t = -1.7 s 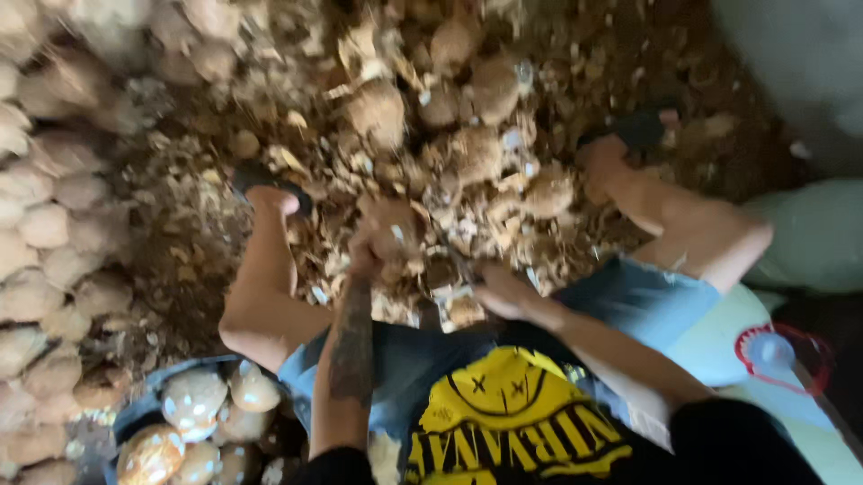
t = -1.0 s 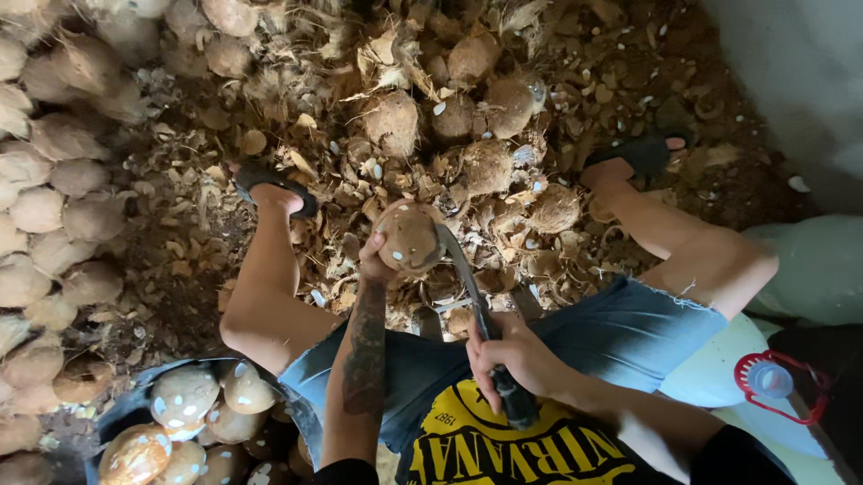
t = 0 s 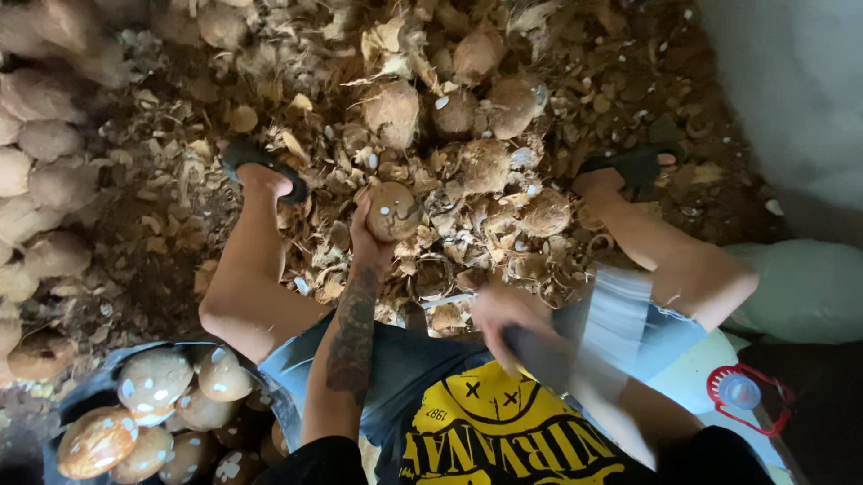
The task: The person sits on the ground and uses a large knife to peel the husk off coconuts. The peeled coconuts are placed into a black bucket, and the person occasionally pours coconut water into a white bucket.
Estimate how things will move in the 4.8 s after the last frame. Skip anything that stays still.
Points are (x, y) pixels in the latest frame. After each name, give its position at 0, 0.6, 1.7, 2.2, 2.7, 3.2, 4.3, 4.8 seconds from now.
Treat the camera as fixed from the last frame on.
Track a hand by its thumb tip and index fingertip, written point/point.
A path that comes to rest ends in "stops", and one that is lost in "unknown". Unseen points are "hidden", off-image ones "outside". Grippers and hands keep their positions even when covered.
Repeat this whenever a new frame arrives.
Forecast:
large curved knife: (593, 337) (535, 304) (524, 324) (505, 299) (467, 247) (453, 272) (435, 265) (464, 253)
peeled coconut with white spots: (391, 212) (397, 212) (394, 223) (393, 229) (399, 225) (395, 225) (401, 245) (409, 247)
left hand: (368, 204)/(387, 192) (378, 203)/(384, 227) (367, 205)/(389, 206) (370, 211)/(392, 215) (375, 202)/(398, 207) (375, 200)/(394, 209) (397, 217)/(405, 220) (402, 211)/(409, 225)
right hand: (530, 359)/(520, 349) (453, 304)/(468, 310) (467, 308)/(468, 292) (463, 303)/(468, 303) (464, 306)/(471, 284) (468, 315)/(473, 298) (486, 301)/(482, 299) (493, 306)/(491, 298)

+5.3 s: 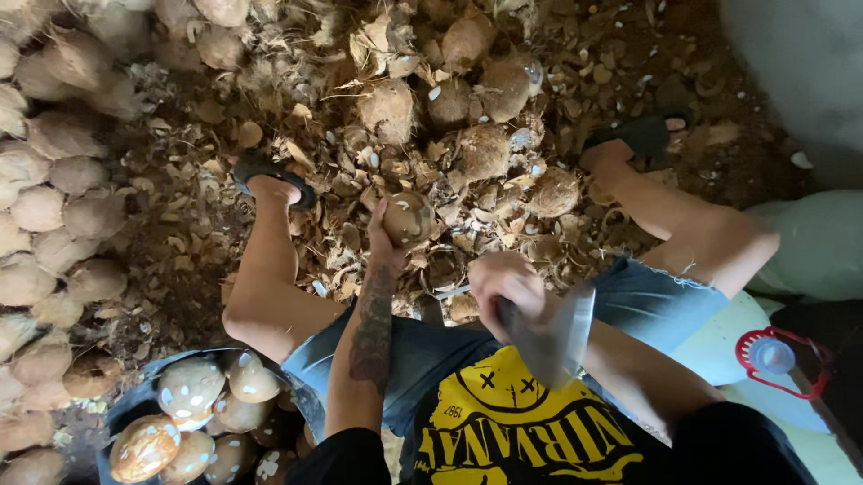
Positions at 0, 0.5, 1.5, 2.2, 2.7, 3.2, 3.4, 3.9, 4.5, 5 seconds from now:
large curved knife: (556, 337) (527, 308) (462, 209) (490, 262) (451, 203) (456, 229) (526, 262) (456, 202) (464, 190) (455, 204)
left hand: (386, 195)/(399, 200) (383, 198)/(402, 202) (376, 206)/(396, 208) (382, 204)/(408, 207) (386, 193)/(413, 195) (372, 210)/(402, 201) (381, 207)/(405, 208) (365, 207)/(387, 201) (386, 202)/(408, 206) (365, 213)/(395, 205)
right hand: (476, 299)/(478, 302) (466, 295)/(478, 307) (477, 281)/(479, 280) (479, 308)/(487, 303) (476, 294)/(478, 288) (480, 297)/(480, 298) (477, 302)/(481, 307) (480, 284)/(489, 288) (478, 281)/(484, 280) (480, 281)/(483, 274)

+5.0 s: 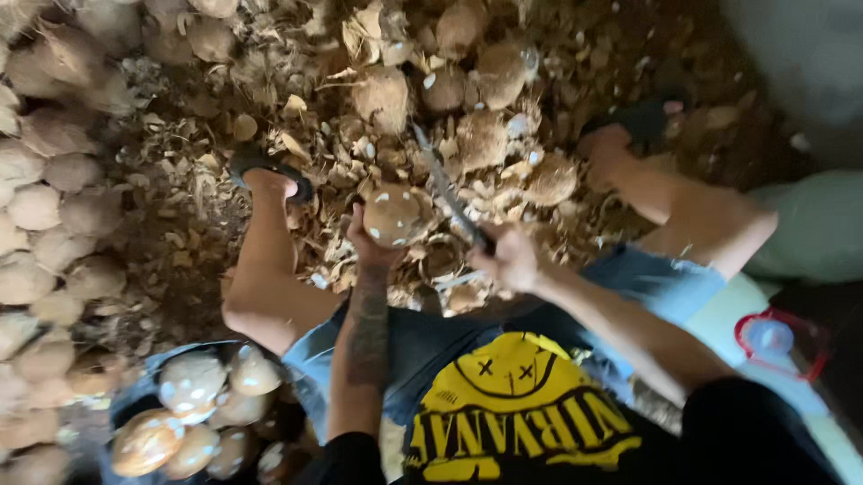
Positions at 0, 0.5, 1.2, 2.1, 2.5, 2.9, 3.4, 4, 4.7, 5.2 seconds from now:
large curved knife: (446, 191) (439, 225) (534, 270) (453, 219) (428, 241) (442, 253) (441, 265) (407, 258) (450, 240) (429, 242)
peeled coconut with white spots: (395, 216) (386, 201) (369, 195) (387, 206) (389, 204) (379, 204) (383, 207) (388, 222) stops
left hand: (356, 203)/(387, 194) (356, 201)/(379, 190) (329, 196)/(357, 180) (351, 194)/(372, 182) (359, 186)/(379, 199) (350, 194)/(374, 189) (355, 191)/(382, 191) (364, 199)/(390, 208) (359, 200)/(392, 206) (377, 204)/(394, 211)
right hand: (473, 268)/(476, 261) (476, 289)/(474, 288) (462, 273)/(461, 286) (462, 271)/(480, 274) (458, 280)/(467, 272) (457, 286)/(455, 267) (460, 293)/(456, 275) (466, 289)/(460, 275) (476, 297)/(469, 287) (476, 293)/(474, 276)

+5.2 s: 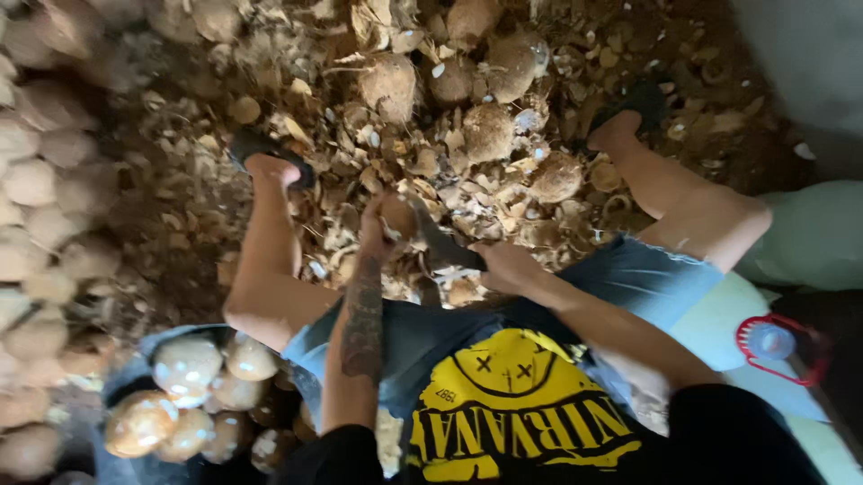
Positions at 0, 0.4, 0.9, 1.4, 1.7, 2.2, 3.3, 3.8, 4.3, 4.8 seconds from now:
large curved knife: (436, 237) (457, 219) (459, 168) (426, 109) (420, 109) hidden hidden hidden (424, 107) (424, 107)
peeled coconut with white spots: (398, 218) (389, 211) (385, 214) (373, 213) (361, 206) (200, 340) (238, 474) stops
left hand: (384, 198)/(400, 205) (365, 191)/(390, 194) (358, 202)/(376, 199) (339, 199)/(358, 201) (324, 199)/(342, 197) (151, 364)/(159, 345) outside (171, 466)/(175, 484) (243, 216)/(252, 210) (362, 157)/(368, 158)
right hand: (482, 290)/(480, 272) (482, 276)/(489, 274) (465, 234)/(476, 222) (434, 153)/(449, 131) (436, 155)/(443, 134) (229, 276)/(212, 270) (258, 463)/(241, 458) (218, 384)/(190, 380) (428, 123)/(426, 116) (447, 176)/(448, 137)

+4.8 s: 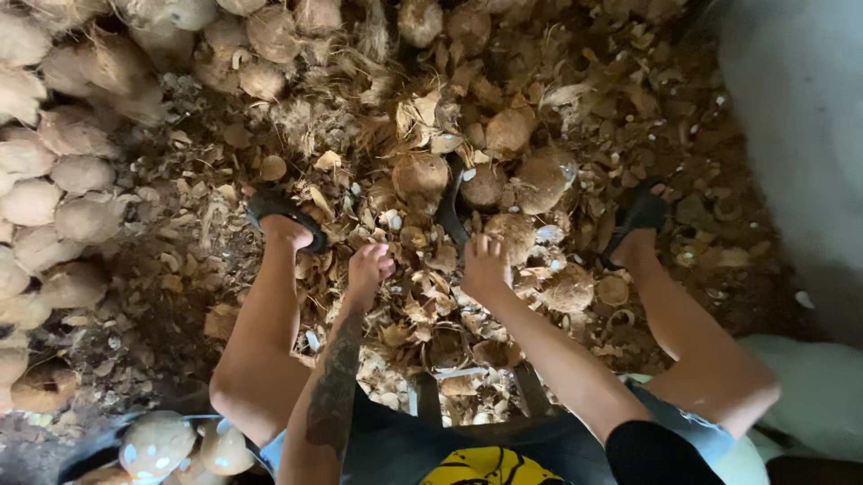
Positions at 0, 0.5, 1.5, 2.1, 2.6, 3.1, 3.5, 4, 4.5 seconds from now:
large curved knife: (449, 209) (464, 199) (633, 209) (490, 249) (477, 355) (463, 339) (482, 272) (487, 241) (503, 262)
hairy brown coconut: (512, 237) (512, 237) (496, 248) (415, 283) (382, 290) (383, 297) (388, 302) (398, 317) (428, 321)
left hand: (382, 248)/(387, 246) (408, 234)/(406, 230) (514, 255)/(493, 217) (381, 279)/(415, 271) (339, 290)/(362, 285) (356, 283)/(367, 276) (355, 295)/(383, 290) (404, 319)/(401, 301) (398, 290)/(422, 296)
right hand: (463, 283)/(470, 243) (480, 264)/(494, 227) (585, 275)/(605, 256) (477, 327)/(486, 317) (507, 393)/(526, 403) (498, 386)/(510, 390) (489, 325)/(502, 319) (479, 289)/(498, 270) (448, 316)/(441, 311)

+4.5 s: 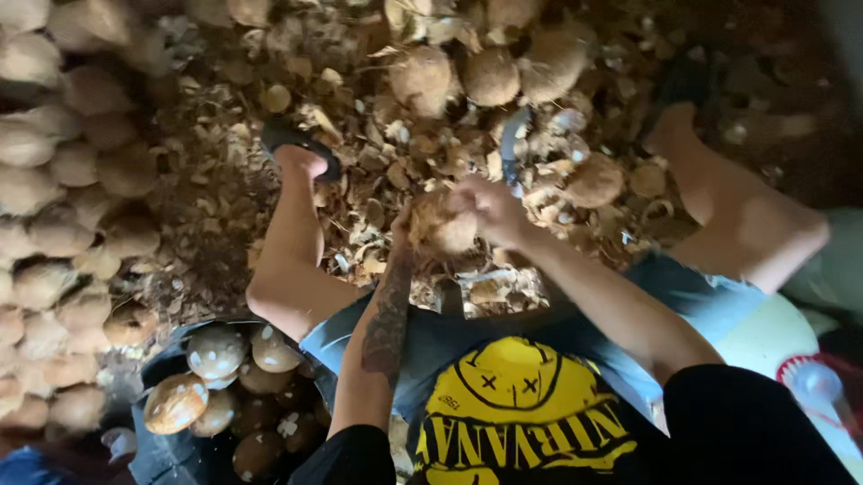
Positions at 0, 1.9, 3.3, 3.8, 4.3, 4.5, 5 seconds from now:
hairy brown coconut: (442, 224) (463, 220) (484, 196) (462, 210) (425, 206) (429, 210) (430, 201)
tuft of husk fibre: hidden hidden (692, 155) (541, 236) (647, 129) (539, 66) outside
left hand: (406, 192)/(431, 196) (450, 170)/(462, 171) (453, 177)/(481, 170) (435, 188)/(467, 191) (394, 184)/(422, 183) (399, 193)/(427, 189) (398, 195)/(422, 186)
right hand: (454, 207)/(450, 205) (433, 211)/(437, 216) (754, 93)/(710, 108) (543, 185)/(556, 205) (711, 89)/(686, 100) (589, 48)/(586, 53) outside/(484, 1)

